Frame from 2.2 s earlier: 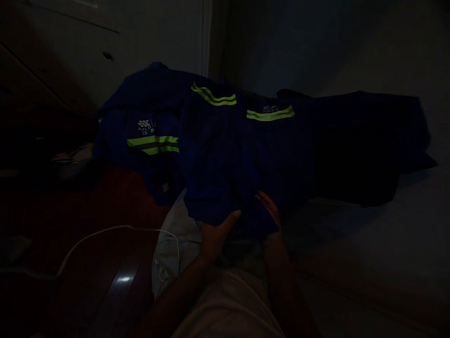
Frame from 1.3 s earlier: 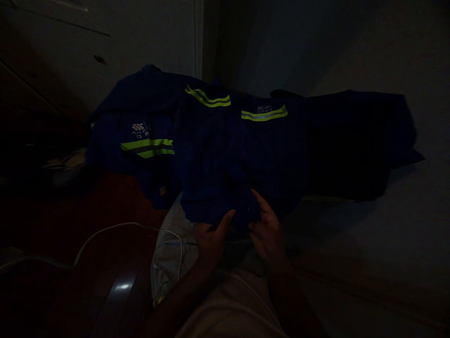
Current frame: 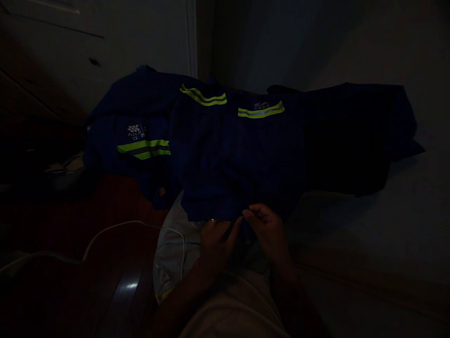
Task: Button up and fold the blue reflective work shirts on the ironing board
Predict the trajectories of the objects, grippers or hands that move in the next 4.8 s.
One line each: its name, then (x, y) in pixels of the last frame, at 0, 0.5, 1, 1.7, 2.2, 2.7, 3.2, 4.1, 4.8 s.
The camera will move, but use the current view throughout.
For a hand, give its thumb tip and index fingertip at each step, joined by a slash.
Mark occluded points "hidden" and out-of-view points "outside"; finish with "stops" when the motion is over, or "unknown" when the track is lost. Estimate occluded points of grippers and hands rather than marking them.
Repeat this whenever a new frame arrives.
blue work shirt with reflective stripes: (235, 148) (235, 148) (235, 147) (235, 149) (234, 148) (228, 149) (230, 154) (222, 143) (221, 144)
left hand: (236, 222)/(241, 221) (234, 217)/(236, 228) (229, 211)/(227, 216) (234, 219)/(235, 221) (232, 219)/(237, 223) (221, 208)/(222, 214) unknown
right hand: (245, 210)/(245, 213) (247, 206)/(247, 205) (244, 225)/(241, 204) (250, 216)/(243, 212) (250, 214)/(239, 214) (228, 192)/(223, 185) (233, 104)/(228, 90) (225, 86)/(219, 87) (226, 99)/(223, 96)

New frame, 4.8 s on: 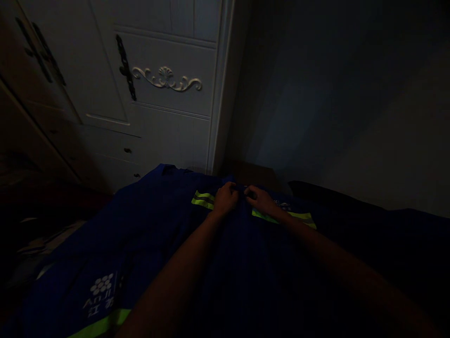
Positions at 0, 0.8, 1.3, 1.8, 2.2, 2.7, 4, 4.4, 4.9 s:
left hand: (236, 191)/(237, 185) (238, 184)/(233, 166) (243, 187)/(243, 189) (239, 185)/(237, 186) (244, 186)/(240, 183) (243, 188)/(244, 180) (232, 190)/(230, 177) (242, 201)/(243, 201) (231, 186)/(225, 190)
right hand: (246, 199)/(243, 194) (249, 192)/(249, 186) (248, 196)/(248, 178) (247, 196)/(247, 193) (252, 189)/(250, 193) (250, 193)/(245, 195) (257, 187)/(256, 177) (259, 193)/(256, 192) (262, 192)/(266, 195)

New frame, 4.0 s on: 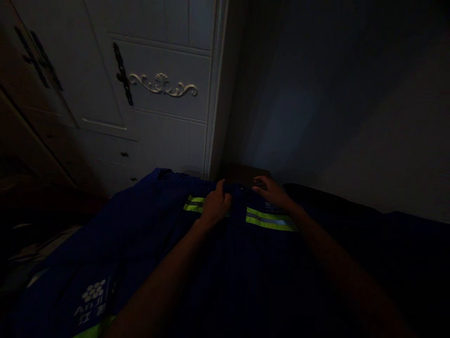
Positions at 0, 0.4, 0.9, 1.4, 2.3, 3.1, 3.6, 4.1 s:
blue work shirt with reflective stripes: (237, 269) (235, 269) (233, 271) (235, 268) (243, 285) (249, 287) outside (266, 328)
left hand: (227, 193)/(225, 181) (237, 204)/(238, 204) (226, 190)/(221, 194) (201, 171)/(197, 174) (217, 193)/(215, 181) (250, 246)/(245, 225) (283, 276)/(267, 271) (270, 320)/(264, 275)
right hand: (252, 190)/(251, 181) (254, 196)/(252, 195) (258, 195)/(262, 198) (290, 201)/(286, 199) (381, 217)/(371, 206) unknown

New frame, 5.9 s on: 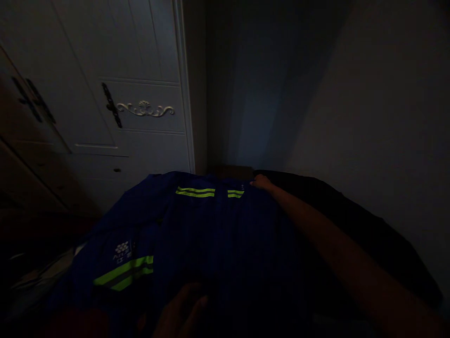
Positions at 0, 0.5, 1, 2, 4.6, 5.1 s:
right hand: (250, 183)/(254, 182) (255, 174)/(260, 177) (275, 215)/(267, 205) (311, 256)/(310, 244) (186, 228)/(188, 220) (191, 220)/(193, 216)

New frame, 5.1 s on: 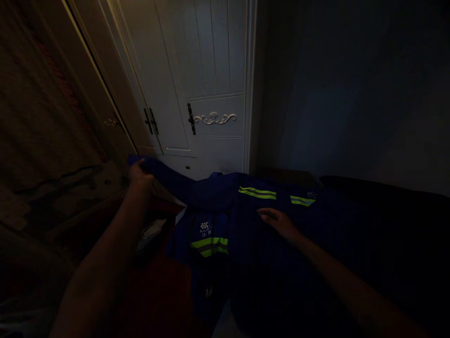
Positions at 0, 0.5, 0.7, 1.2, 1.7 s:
blue work shirt with reflective stripes: hidden (297, 260) (298, 262) (306, 270) (302, 261)

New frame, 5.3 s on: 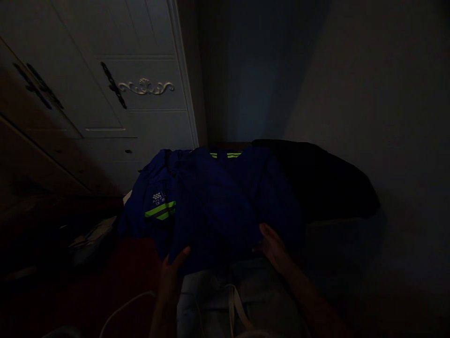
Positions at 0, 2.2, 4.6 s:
blue work shirt with reflective stripes: (233, 207) (244, 222) (220, 177)
right hand: (259, 226)/(257, 230) (348, 268)/(336, 268) (238, 151)/(236, 151)

